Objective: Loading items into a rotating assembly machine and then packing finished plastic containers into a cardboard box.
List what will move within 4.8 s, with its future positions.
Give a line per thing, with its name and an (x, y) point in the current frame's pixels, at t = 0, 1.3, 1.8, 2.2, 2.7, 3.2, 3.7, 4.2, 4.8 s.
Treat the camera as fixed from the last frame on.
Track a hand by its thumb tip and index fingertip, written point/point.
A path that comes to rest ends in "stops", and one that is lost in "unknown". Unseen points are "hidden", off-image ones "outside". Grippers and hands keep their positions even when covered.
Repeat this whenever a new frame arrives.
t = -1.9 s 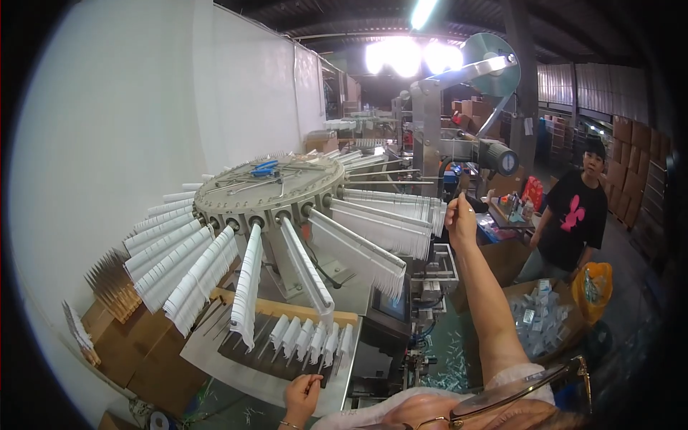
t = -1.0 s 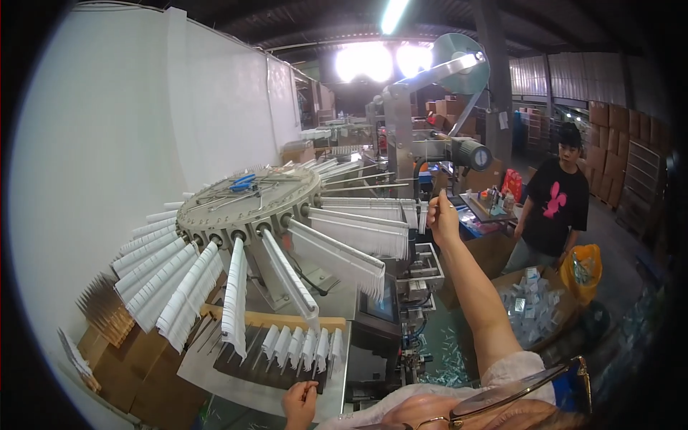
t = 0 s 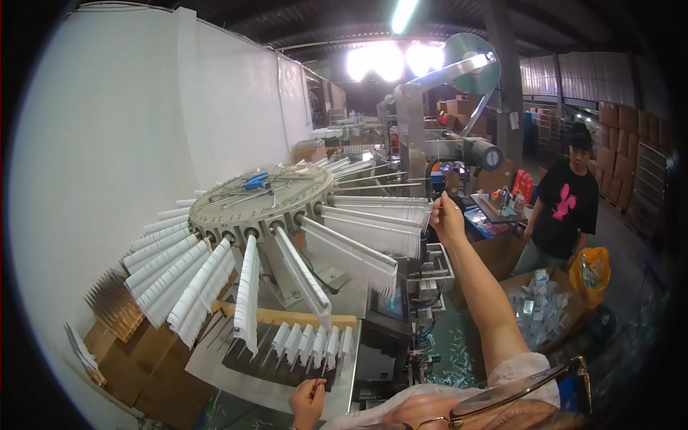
thin metal rod: (398, 200) (499, 224) (394, 385) (289, 416) (255, 400) (276, 425) (262, 408) (280, 421) (299, 421)
row of white floss picks: (382, 207) (386, 226) stops
row of white floss picks: (294, 341) (294, 341) (294, 341) (284, 343) (303, 346) outside (283, 423) outside (283, 420)
left hand: (321, 385)/(323, 381) (315, 383)/(320, 380) (300, 385)/(304, 383) (296, 328)/(301, 328) (305, 322)/(314, 322) outside (319, 324)/(326, 324) (317, 357)/(325, 342) (310, 368)/(320, 347)
right hand: (447, 191)/(439, 204) (555, 222)/(547, 231) (475, 394)/(464, 397) outside outside/(251, 426) outside outside outside outside

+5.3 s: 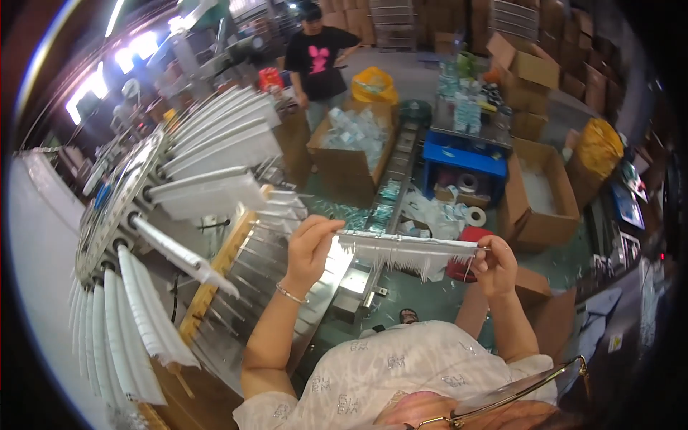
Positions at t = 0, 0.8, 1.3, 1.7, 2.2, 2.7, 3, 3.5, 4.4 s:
thin metal rod: (412, 240) (425, 196) (401, 160) (365, 124) (349, 114) (351, 116) (354, 122) (351, 123) (344, 123)
row of white floss picks: (409, 252) (425, 208) (401, 169) (368, 128) (356, 105) (358, 98) (360, 122) (357, 120) (350, 116)
left hand: (330, 227)/(340, 219) (355, 198)/(357, 185) (347, 169)/(346, 159) (333, 138)/(328, 137) (333, 127)/(329, 127) (323, 118)/(323, 119) (325, 109)/(321, 111) (409, 284)/(414, 292) (335, 137)/(325, 128)
right hand: (497, 236)/(484, 239) (497, 179)/(487, 190) (460, 138)/(455, 143) (414, 98)/(410, 101) (393, 89)/(389, 93) (392, 90)/(389, 93) (390, 94)/(387, 98) (375, 93)/(367, 87) (366, 99)/(364, 103)

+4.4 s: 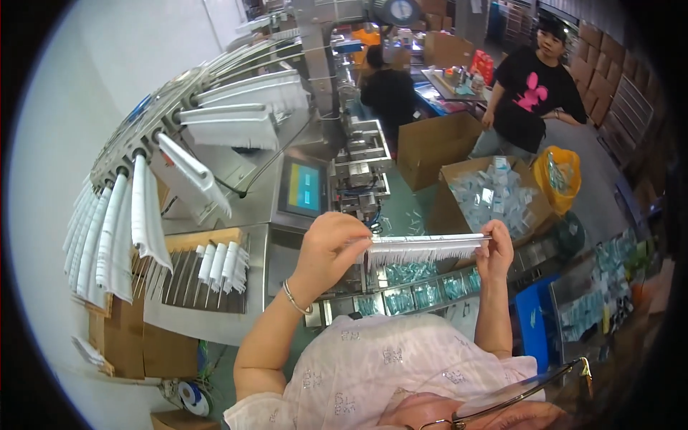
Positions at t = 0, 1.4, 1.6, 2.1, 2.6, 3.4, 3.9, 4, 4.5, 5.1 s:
thin metal rod: (421, 238) (425, 175) (396, 123) (348, 56) (279, 66) (281, 68) (281, 67) (281, 66) (285, 66) (362, 62)
row of white floss picks: (424, 249) (429, 180) (400, 123) (353, 52) (262, 65) (252, 68) (250, 67) (251, 67) (248, 69) (214, 137)
left hand: (368, 255)/(371, 232) (365, 170)/(367, 166) (333, 125)/(334, 114) (288, 79)/(283, 61) (345, 220)/(349, 205) (264, 316)/(262, 308) (249, 318)/(245, 310) (250, 318)/(246, 310) (249, 320)/(243, 312) (265, 315)/(262, 307)
right hand: (500, 226)/(493, 227) (500, 166)/(491, 173) (469, 123)/(461, 127) (417, 51)/(408, 52) (329, 48)/(325, 53) (335, 44)/(328, 61) (336, 45)/(328, 60) (338, 44)/(330, 59) (344, 42)/(335, 58) (424, 50)/(418, 59)

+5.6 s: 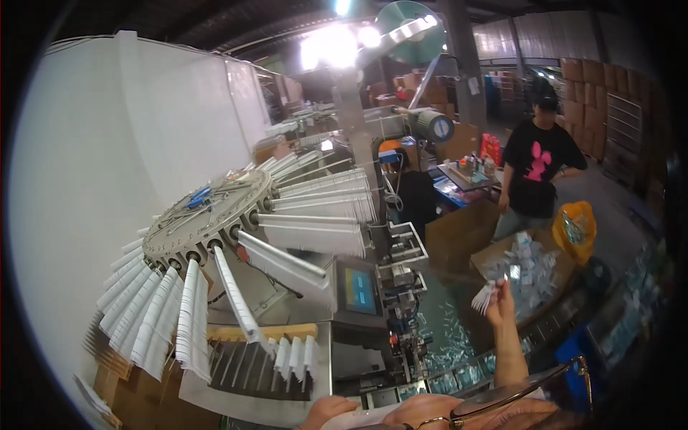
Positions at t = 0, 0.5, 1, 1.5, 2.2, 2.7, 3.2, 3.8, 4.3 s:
thin metal rod: (457, 273) (284, 425) (211, 426) outside (284, 429) outside outside outside outside
row of white floss picks: (296, 356) (296, 356) (296, 370) outside (297, 428) (266, 425) outside outside outside
left hand: (356, 413)/(362, 405) (282, 348)/(286, 341) (302, 363)/(303, 355) (304, 331)/(307, 337) (304, 329)/(305, 336) (303, 338)/(309, 339) (313, 335)/(318, 337) (327, 368)/(328, 362) (325, 390)/(334, 370)
right hand: (508, 278)/(500, 283) outside outside outside outside outside outside outside outside

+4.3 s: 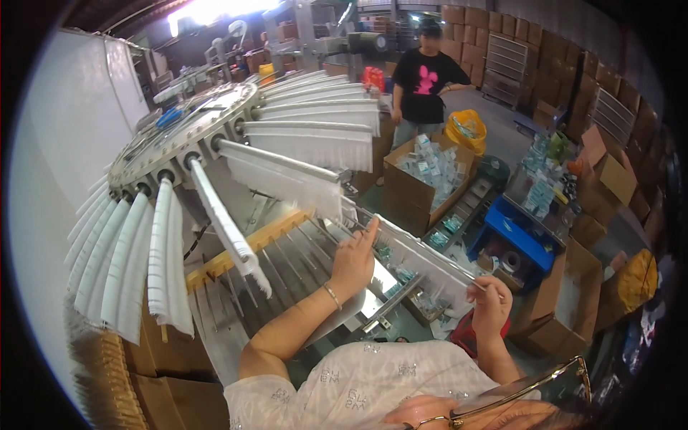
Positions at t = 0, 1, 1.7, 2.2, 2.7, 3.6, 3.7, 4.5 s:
thin metal rod: (430, 253) (465, 253) (303, 287) (300, 276) (284, 278) (284, 278) (284, 278) hidden
row of white floss picks: (425, 263) (460, 265) (307, 301) (302, 289) (294, 288) (294, 288) (294, 288) hidden
left hand: (369, 252)/(372, 220) (387, 248)/(394, 241) (254, 317)/(254, 302) (244, 319)/(230, 300) (367, 356)/(365, 351) (440, 319)/(434, 317) (436, 310)/(431, 308) (446, 291)/(445, 292)
right hand: (491, 285)/(481, 280) (530, 252)/(517, 259) (359, 262)/(357, 261) (354, 254)/(352, 245) (449, 328)/(450, 327) (478, 340)/(476, 341) (477, 335)/(474, 337) (490, 254)/(491, 255)

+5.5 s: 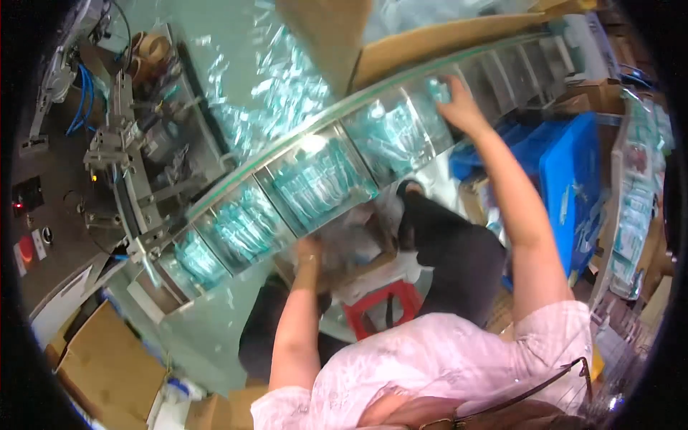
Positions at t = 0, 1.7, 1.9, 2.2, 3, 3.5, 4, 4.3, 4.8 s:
clear plastic hinged container: hidden (315, 344) (312, 340) (293, 381) (273, 394) (275, 406) (288, 411) stops
bunch of teal wrapped floss picks: (439, 95) (452, 70) (391, 220) (292, 418) (285, 407) (282, 406) (290, 411) stops
left hand: (312, 240)/(307, 228) (319, 354)/(295, 331) (326, 362)/(290, 335) (318, 386)/(292, 385) (299, 395)/(268, 395) (295, 412)/(255, 402) (308, 411)/(271, 411) (291, 406)/(261, 403) (287, 410)/(260, 405)
right hand: (424, 101)/(440, 78) (445, 84)/(439, 69) (388, 243)/(375, 213) (299, 418)/(285, 412) (310, 416)/(279, 425) (297, 403)/(278, 406) (304, 407)/(279, 401) (302, 403)/(273, 408) (302, 402)/(273, 411)

